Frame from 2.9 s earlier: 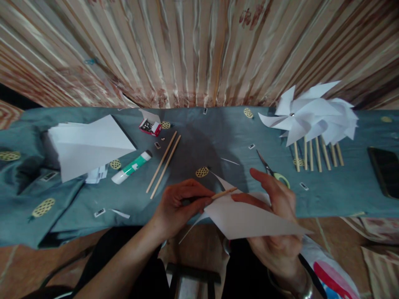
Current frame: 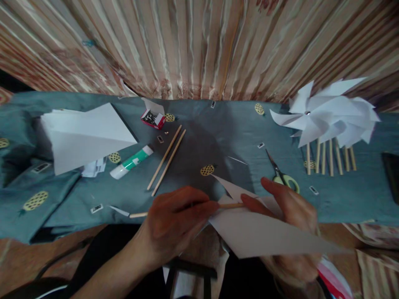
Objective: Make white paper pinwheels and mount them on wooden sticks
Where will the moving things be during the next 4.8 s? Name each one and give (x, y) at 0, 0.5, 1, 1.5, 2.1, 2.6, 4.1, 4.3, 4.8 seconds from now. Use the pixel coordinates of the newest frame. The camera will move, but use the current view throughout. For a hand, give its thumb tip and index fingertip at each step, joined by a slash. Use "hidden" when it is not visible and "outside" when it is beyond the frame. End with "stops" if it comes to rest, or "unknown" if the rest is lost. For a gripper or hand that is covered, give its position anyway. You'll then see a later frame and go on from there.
white paper pinwheel on a wooden stick: (244, 221) (242, 218) (217, 155) (210, 144) (222, 137) (235, 145) (241, 148) (242, 149) (235, 144)
left hand: (213, 212)/(219, 210) (212, 209)/(219, 208) (204, 179)/(204, 170) (204, 171)/(206, 164) (215, 190)/(212, 183) (222, 196)/(214, 194) (228, 197)/(222, 194) (227, 197)/(221, 194) (224, 191)/(219, 185)

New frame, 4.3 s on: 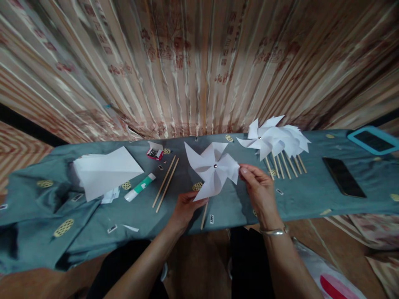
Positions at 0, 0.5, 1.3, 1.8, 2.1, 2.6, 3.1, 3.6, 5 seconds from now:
white paper pinwheel on a wooden stick: (215, 167) (211, 164) (207, 162) (213, 165) (212, 166) (208, 163) (207, 163) (205, 163) (211, 164)
left hand: (211, 200)/(208, 200) (208, 197)/(206, 194) (207, 194)/(206, 190) (212, 202)/(208, 197) (209, 199)/(206, 198) (207, 196)/(204, 193) (207, 195)/(203, 191) (206, 195)/(205, 190) (209, 197)/(205, 194)
right hand: (241, 169)/(241, 166) (232, 176)/(233, 174) (218, 184)/(217, 188) (237, 168)/(236, 163) (231, 171)/(233, 167) (228, 176)/(230, 173) (226, 180)/(225, 177) (216, 185)/(217, 181) (233, 177)/(236, 172)

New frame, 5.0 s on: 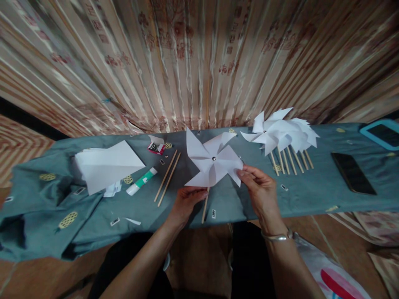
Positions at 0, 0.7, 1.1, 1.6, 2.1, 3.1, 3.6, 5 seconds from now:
white paper pinwheel on a wooden stick: (214, 159) (210, 158) (209, 157) (210, 159) (215, 160) (213, 159) (211, 159) (207, 154)
right hand: (237, 172)/(240, 168) (226, 179)/(225, 180) (216, 184)/(219, 189) (206, 188)/(209, 195) (245, 168)/(247, 163) (232, 177)/(230, 174) (225, 181)/(224, 185) (210, 198)/(212, 199)

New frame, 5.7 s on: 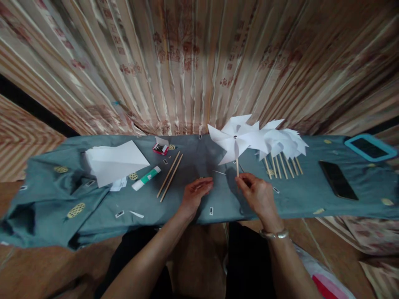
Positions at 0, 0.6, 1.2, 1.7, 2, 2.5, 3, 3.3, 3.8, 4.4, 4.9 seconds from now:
white paper pinwheel on a wooden stick: (236, 138) (253, 139) (251, 143) stops
creased white paper square: (116, 163) (116, 163) (116, 163) (116, 163) (116, 163) (117, 166) (117, 164) (116, 163) (175, 132) (203, 196) (202, 190)
left hand: (214, 184)/(212, 180) (211, 188)/(210, 184) (208, 192)/(209, 191) (206, 204)/(206, 212) unknown
right hand: (237, 178)/(235, 180) (258, 169)/(260, 171) (250, 169)/(250, 169) unknown

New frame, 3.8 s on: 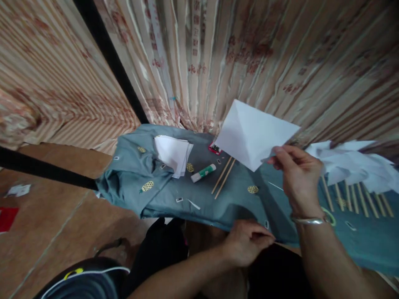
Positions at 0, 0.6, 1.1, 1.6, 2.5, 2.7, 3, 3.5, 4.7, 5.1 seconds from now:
creased white paper square: (252, 133) (267, 204) (259, 197) (255, 195) (255, 195) (255, 195) (257, 195) (259, 197) (265, 198) (269, 191)
left hand: (274, 241)/(278, 242) (259, 223)/(262, 209) (247, 204)/(248, 191) (259, 234)/(262, 210) unknown
right hand: (273, 147)/(271, 149) (290, 232)/(282, 227) (271, 196)/(267, 197) (271, 193)/(268, 195) (271, 192)/(269, 195) (271, 193)/(269, 193) (264, 205)/(273, 189) (290, 213)/(297, 198) (288, 213)/(286, 215) (286, 221)/(281, 222)

